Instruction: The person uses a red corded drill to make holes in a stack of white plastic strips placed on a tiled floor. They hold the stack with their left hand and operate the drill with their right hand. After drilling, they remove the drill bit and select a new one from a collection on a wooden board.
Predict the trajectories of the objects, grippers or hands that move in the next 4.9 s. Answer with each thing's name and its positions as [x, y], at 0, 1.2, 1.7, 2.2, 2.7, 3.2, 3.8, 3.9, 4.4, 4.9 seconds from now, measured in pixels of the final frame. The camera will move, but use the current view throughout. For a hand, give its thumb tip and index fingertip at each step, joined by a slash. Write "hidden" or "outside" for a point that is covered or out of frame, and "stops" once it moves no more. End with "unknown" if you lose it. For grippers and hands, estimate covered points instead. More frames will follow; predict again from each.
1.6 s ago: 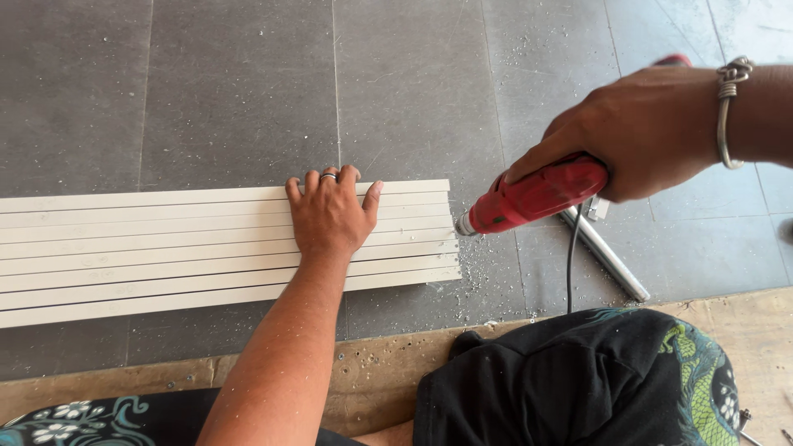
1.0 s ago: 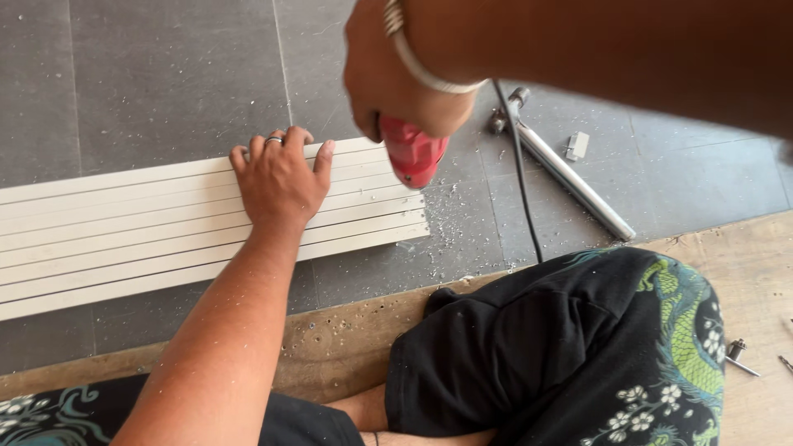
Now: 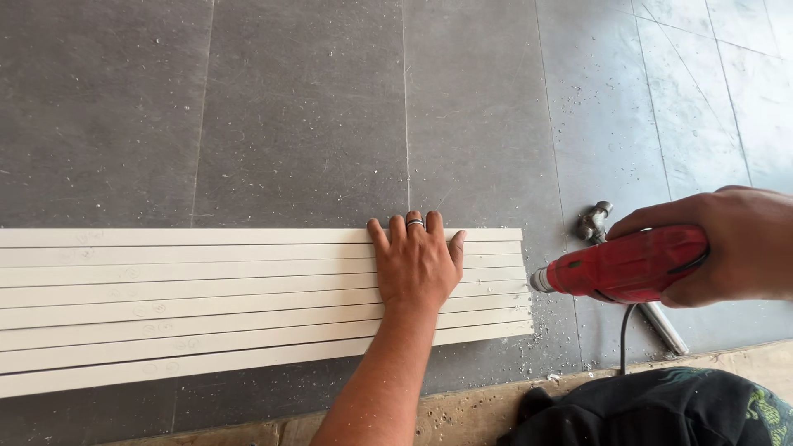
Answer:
red corded drill: [622, 268] [648, 307] [638, 301] [638, 305] [634, 297] [638, 299] [634, 292] [621, 290] [686, 273] [632, 320]
left hand: [460, 233]/[428, 224] [458, 235]/[424, 215] [456, 237]/[421, 214] [460, 239]/[425, 214] [458, 239]/[423, 214] [458, 238]/[423, 215] [456, 242]/[422, 217] [459, 239]/[426, 207] [448, 236]/[413, 214] [434, 249]/[395, 244]
right hand: [679, 301]/[624, 244] [688, 349]/[624, 276] [681, 341]/[613, 274] [685, 332]/[609, 266] [699, 335]/[614, 282] [716, 348]/[619, 287] [719, 334]/[602, 293] [701, 329]/[590, 293] [729, 319]/[659, 240] [656, 365]/[656, 300]

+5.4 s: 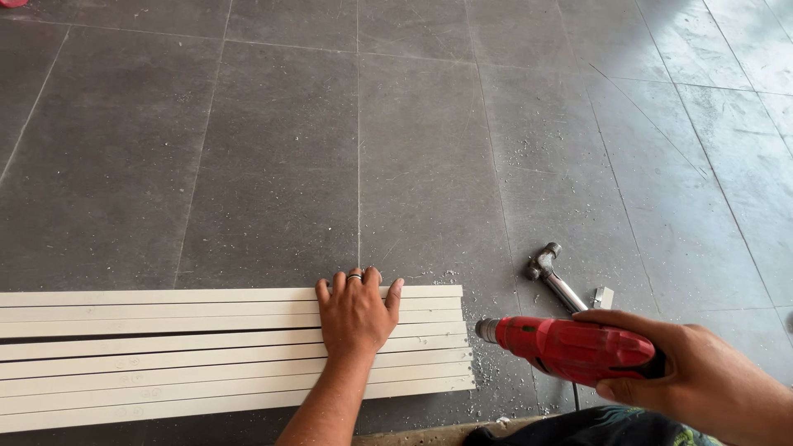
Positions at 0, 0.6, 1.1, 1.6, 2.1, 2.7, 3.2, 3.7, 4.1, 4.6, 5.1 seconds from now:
red corded drill: [572, 347] [565, 344] [568, 341] [507, 301] [521, 327] [573, 348] [575, 347] [572, 344] [584, 346] [585, 343] [578, 344]
left hand: [399, 281]/[373, 287] [404, 281]/[377, 284] [406, 279]/[378, 283] [394, 275]/[367, 276] [399, 277]/[373, 276] [414, 285]/[389, 284] [416, 286]/[390, 280] [417, 286]/[388, 276] [420, 284]/[391, 259] stops
right hand: [588, 390]/[587, 326] [582, 383]/[580, 320] [579, 375]/[580, 315] [474, 299]/[503, 287] [532, 367]/[511, 300] [609, 393]/[550, 319] [613, 383]/[549, 312] [616, 382]/[549, 310] [623, 383]/[561, 312] [625, 372]/[562, 309] [621, 366]/[556, 312]

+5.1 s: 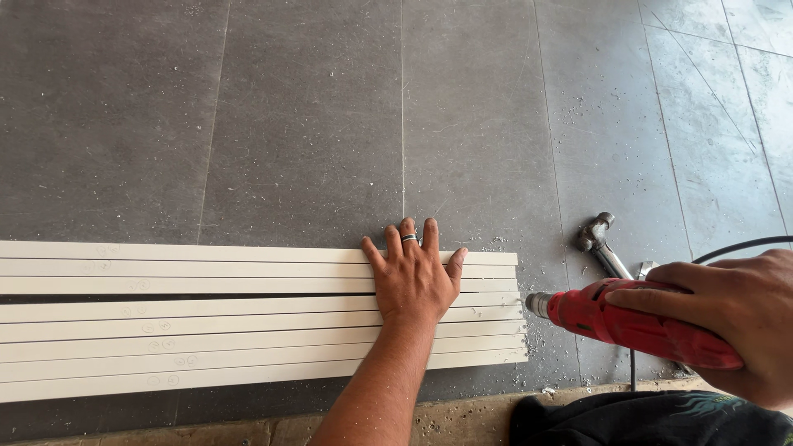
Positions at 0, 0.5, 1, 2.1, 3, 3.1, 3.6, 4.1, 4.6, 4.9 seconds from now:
red corded drill: [634, 322] [637, 322] [635, 317] [636, 350] [643, 342] [644, 340] [646, 334] [638, 315] [640, 308] [638, 306]
stack of white plastic strips: [260, 316] [262, 316] [260, 315] [272, 317] [291, 319] [290, 319] [288, 319] [284, 316] [274, 314] [274, 314]
left hand: [460, 251]/[427, 220] [460, 251]/[427, 219] [461, 251]/[428, 220] [457, 250]/[423, 220] [444, 253]/[409, 225] [445, 252]/[411, 224] [451, 251]/[416, 222] [453, 249]/[420, 220] [463, 251]/[431, 218] [465, 249]/[433, 216]
right hand: [683, 348]/[611, 288] [687, 348]/[617, 291] [687, 353]/[612, 294] [669, 390]/[622, 341] [677, 401]/[643, 306] [676, 397]/[642, 304] [682, 390]/[642, 300] [649, 358]/[635, 300] [653, 353]/[636, 284] [666, 350]/[636, 279]

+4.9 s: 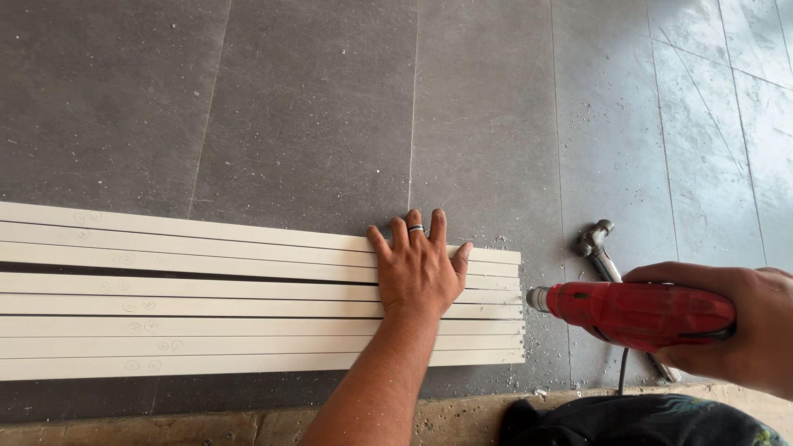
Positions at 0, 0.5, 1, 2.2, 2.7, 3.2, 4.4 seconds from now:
red corded drill: [634, 315] [641, 322] [643, 324] [642, 336] [642, 329] [640, 319] [677, 284]
left hand: [464, 247]/[433, 212] [465, 249]/[434, 212] [465, 249]/[436, 211] [468, 249]/[440, 210] [469, 248]/[440, 210] [467, 248]/[437, 209] [451, 244]/[417, 210]
right hand: [660, 359]/[633, 288] [679, 368]/[627, 285] [680, 367]/[620, 289] [656, 364]/[620, 297] [667, 349]/[622, 298] [663, 345]/[613, 295] [717, 335]/[648, 248]

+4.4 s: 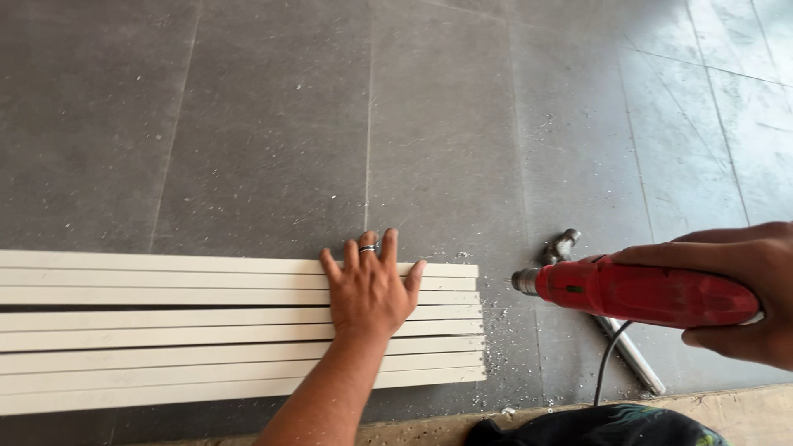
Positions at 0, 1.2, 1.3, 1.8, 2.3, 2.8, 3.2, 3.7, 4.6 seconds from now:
red corded drill: [638, 291] [580, 321] [578, 322] [579, 320] [579, 316] [574, 309] [563, 278] [554, 318] [586, 324]
stack of white plastic strips: [240, 330] [222, 326] [221, 327] [221, 331] [224, 330] [222, 328] [228, 319] [221, 324] [234, 330]
left hand: [419, 262]/[387, 229] [403, 250]/[374, 249] [403, 251]/[375, 250] [409, 249]/[381, 253] [410, 250]/[383, 251] [409, 247]/[380, 249] [399, 239]/[372, 233] [410, 243]/[383, 235] [425, 254]/[397, 231]
right hand: [680, 343]/[608, 256] [604, 370]/[582, 295] [598, 370]/[577, 293] [605, 366]/[585, 293] [603, 360]/[584, 291] [582, 339]/[572, 286] [525, 281]/[540, 260] [597, 360]/[543, 297] [633, 359]/[566, 290]

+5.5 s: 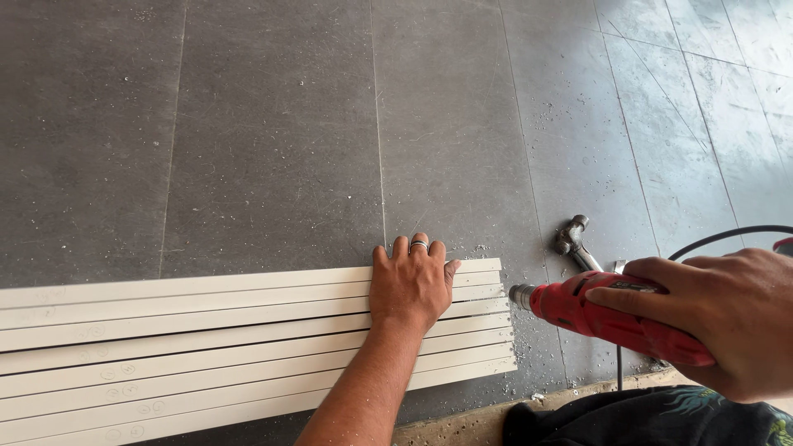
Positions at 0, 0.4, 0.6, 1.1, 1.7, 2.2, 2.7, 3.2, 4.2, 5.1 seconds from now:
red corded drill: [613, 313] [613, 314] [614, 315] [616, 317] [620, 314] [616, 296] [613, 288] [598, 285] [588, 264] [611, 278]
left hand: [455, 262]/[431, 255] [456, 265]/[433, 259] [457, 265]/[433, 261] [456, 266]/[433, 259] [457, 266]/[433, 260] [450, 263]/[421, 257] [442, 275]/[409, 264] [451, 281]/[413, 271] [456, 276]/[421, 260] [467, 278]/[437, 259]
right hand: [674, 356]/[599, 290] [683, 369]/[594, 299] [692, 372]/[595, 305] [701, 369]/[592, 305] [687, 359]/[585, 312] [704, 331]/[601, 283] [643, 335]/[601, 262] [623, 329]/[592, 258] [657, 290]/[560, 251] [680, 312]/[586, 264]

